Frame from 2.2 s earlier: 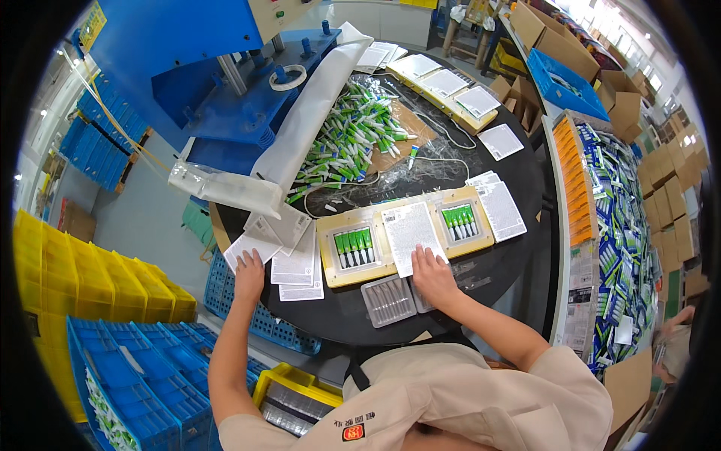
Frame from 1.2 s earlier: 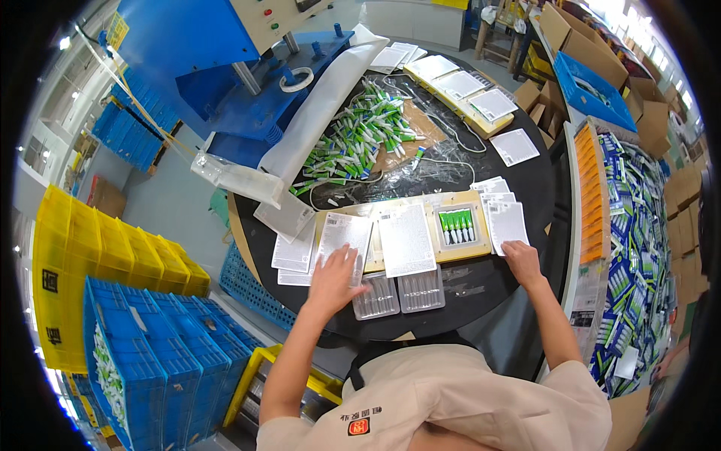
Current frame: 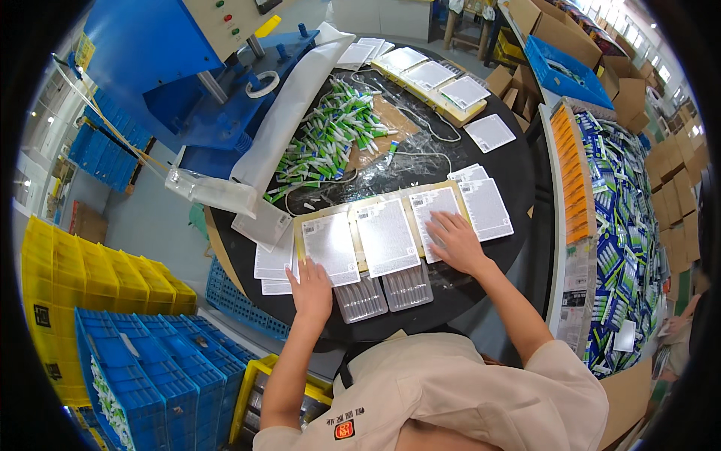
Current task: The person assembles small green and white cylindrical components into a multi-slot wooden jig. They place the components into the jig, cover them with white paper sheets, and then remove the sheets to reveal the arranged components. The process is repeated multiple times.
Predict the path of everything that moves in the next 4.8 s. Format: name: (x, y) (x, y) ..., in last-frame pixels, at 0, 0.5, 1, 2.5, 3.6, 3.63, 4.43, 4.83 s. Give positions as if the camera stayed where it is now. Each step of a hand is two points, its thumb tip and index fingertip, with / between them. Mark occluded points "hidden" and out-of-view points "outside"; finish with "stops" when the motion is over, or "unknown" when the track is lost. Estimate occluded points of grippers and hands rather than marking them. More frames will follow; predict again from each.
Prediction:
round black turntable: (368, 178) (368, 178) (368, 178) (368, 178) (363, 167) (362, 167) (358, 165) (365, 163)
left hand: (330, 286)/(319, 260) (384, 275)/(397, 256) (338, 286)/(317, 260) (386, 285)/(376, 259) (324, 355)/(341, 351) (326, 354)/(344, 350) (249, 294)/(259, 285) (224, 261)/(235, 257)
right hand: (434, 247)/(429, 224) (422, 240)/(419, 212) (410, 222)/(410, 195) (436, 244)/(434, 214) (514, 239)/(506, 238) (509, 250)/(501, 249) (425, 211)/(418, 207) outside

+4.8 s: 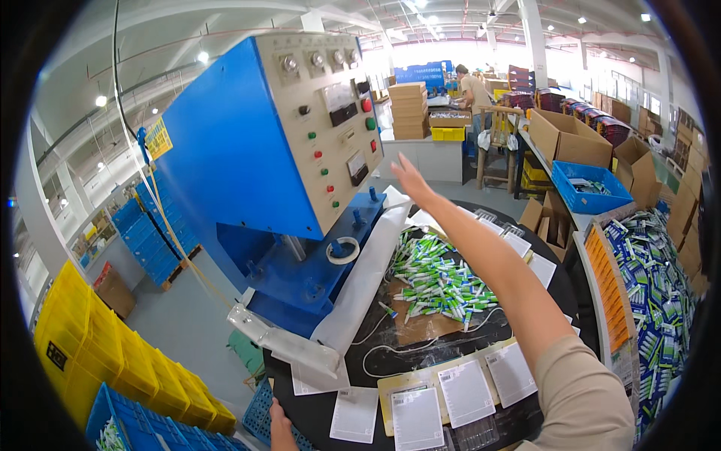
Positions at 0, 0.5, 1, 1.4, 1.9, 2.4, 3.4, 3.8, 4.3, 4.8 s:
glue blister pack with white back: (465, 392) (465, 392) (455, 391) (461, 378) (496, 368) (519, 352) hidden hidden hidden hidden
glue blister pack with white back: (511, 373) (511, 373) (511, 373) (511, 373) (530, 373) (583, 351) hidden hidden hidden hidden
glue blister pack with white back: (417, 418) (417, 418) (417, 418) (417, 418) (417, 418) (423, 416) (490, 294) (684, 212) hidden (587, 394)
left hand: (271, 396)/(283, 394) (279, 424)/(278, 418) (409, 449)/(406, 422) (408, 446)/(409, 419) (407, 445)/(408, 420) (399, 438)/(402, 417) (471, 273)/(462, 273) (687, 261)/(688, 264) unknown
right hand: (392, 162)/(395, 154) (371, 159)/(373, 147) (470, 418)/(457, 402) (479, 395)/(468, 382) (515, 402)/(515, 395) (555, 346)/(549, 349) outside (496, 449)/(491, 441) (514, 443)/(512, 433) (592, 414)/(578, 410)

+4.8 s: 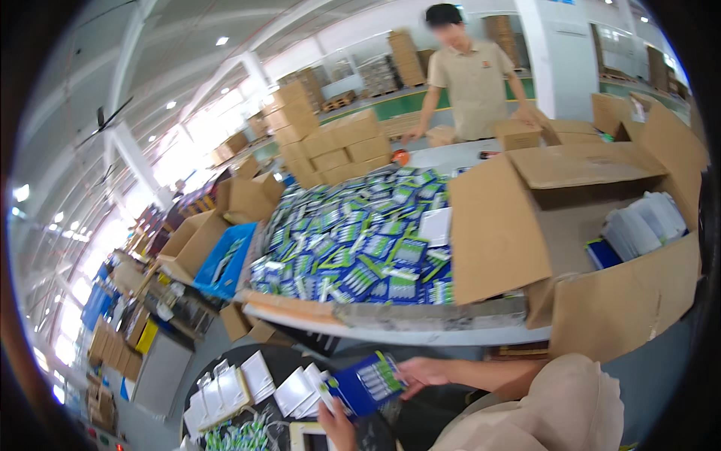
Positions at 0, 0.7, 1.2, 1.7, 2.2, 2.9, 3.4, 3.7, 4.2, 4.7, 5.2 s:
glue blister pack with white back: (363, 386) (184, 267) hidden hidden hidden hidden hidden hidden hidden hidden hidden
clear plastic blister tray: hidden hidden hidden hidden hidden hidden hidden outside (326, 446) stops
left hand: (335, 401)/(337, 402) outside unknown
right hand: (394, 372)/(386, 382) (231, 366)/(228, 367) (230, 405)/(229, 407) outside outside outside outside outside (341, 440)/(341, 439) outside outside

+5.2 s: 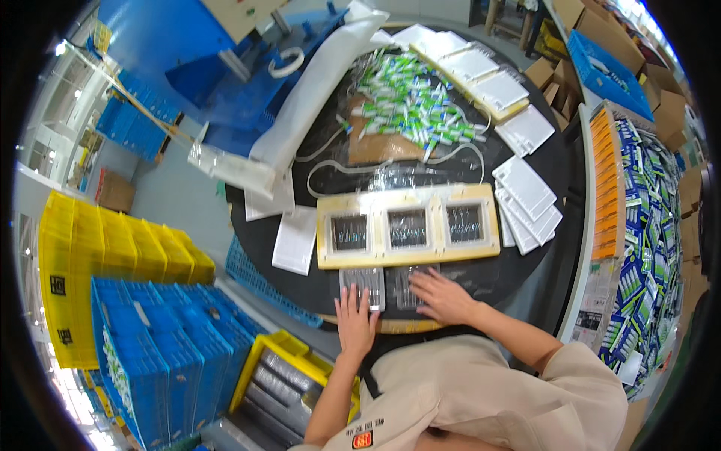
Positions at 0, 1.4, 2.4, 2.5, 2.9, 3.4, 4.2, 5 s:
green and white glue tube: (342, 122) (342, 122) (347, 131) (341, 137) (340, 227) (349, 226) stops
green and white glue tube: hidden hidden (374, 176) (381, 207) (361, 223) (360, 230) (365, 226) (356, 226)
left hand: (376, 312)/(364, 292) (338, 250)/(342, 238) (343, 135)/(346, 129) (340, 147)/(341, 140) (344, 242)/(343, 231) (353, 244)/(353, 229) (357, 244)/(357, 232) (368, 259)/(361, 232)
right hand: (420, 310)/(414, 288) (356, 245)/(353, 234) (379, 180)/(373, 171) (381, 213)/(376, 203) (371, 243)/(360, 232) (376, 236)/(371, 228) (377, 244)/(370, 233) (418, 148)/(420, 141)

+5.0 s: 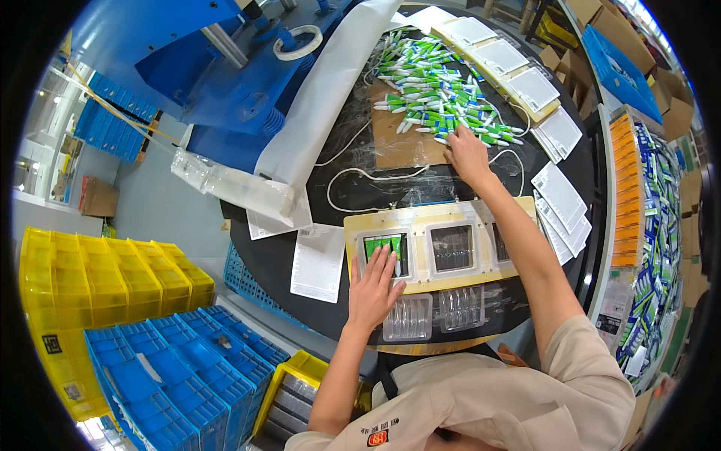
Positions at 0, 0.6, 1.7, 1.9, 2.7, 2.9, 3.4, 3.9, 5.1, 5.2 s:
green and white glue tube: (447, 141) (418, 240) (404, 253) stops
green and white glue tube: hidden hidden hidden hidden (436, 183) (443, 241) (439, 240) (445, 245) stops
green and white glue tube: hidden hidden hidden hidden (494, 229) (465, 243) (450, 239) (457, 242) stops
green and white glue tube: hidden hidden hidden hidden hidden hidden hidden (431, 164) (459, 238) (460, 238)
green and white glue tube: hidden hidden hidden hidden hidden (457, 153) (457, 153) (458, 152) (463, 243) (464, 245)
left hand: (403, 282)/(395, 254) (401, 281)/(393, 254) (394, 281)/(383, 253) (389, 279)/(374, 252) (413, 198)/(409, 193) (426, 259)/(420, 254) (437, 269)/(435, 252) (427, 172)/(423, 162) (454, 276)/(451, 247) (455, 277)/(451, 246)
right hand: (449, 151)/(451, 144) (430, 243)/(428, 235) (415, 256)/(412, 241) (471, 182)/(471, 178) (483, 244)/(484, 231) (458, 262)/(456, 247) (445, 268)/(443, 248) (464, 165)/(463, 158) (463, 238)/(466, 230) (467, 221)/(470, 212)

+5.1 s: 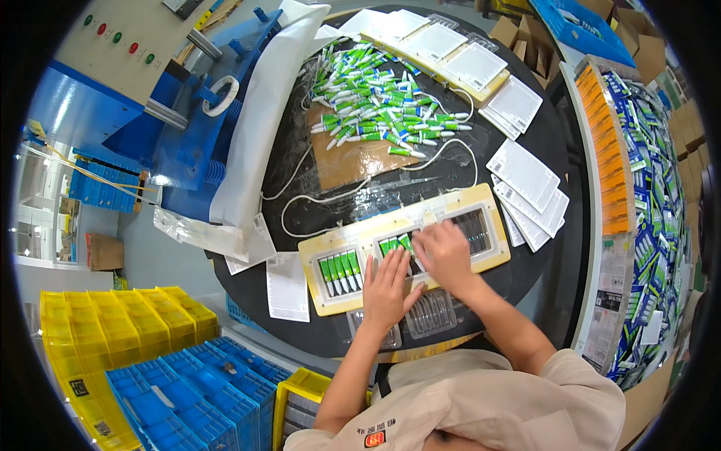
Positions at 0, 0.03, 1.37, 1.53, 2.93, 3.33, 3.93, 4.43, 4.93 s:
green and white glue tube: (406, 152) (406, 152) (425, 247) (421, 245) (417, 248) (419, 249) (419, 249) (419, 249) hidden
green and white glue tube: hidden hidden hidden hidden hidden hidden (416, 194) (447, 235) (451, 241)
green and white glue tube: hidden hidden hidden hidden hidden hidden (471, 225) (455, 233) (460, 238)
left hand: (418, 281)/(407, 253) (419, 281)/(407, 252) (417, 283)/(414, 252) (417, 284)/(413, 252) (410, 281)/(402, 249) (399, 247)/(392, 214) (417, 192)/(422, 184) (451, 255)/(453, 245) (423, 204)/(420, 190)
right hand: (417, 242)/(416, 234) (418, 224)/(418, 215) (432, 268)/(427, 254) (429, 272)/(425, 257) (419, 256)/(419, 241) (427, 178)/(429, 170) (479, 233)/(477, 224) (460, 261)/(457, 243) (458, 140)/(458, 133)

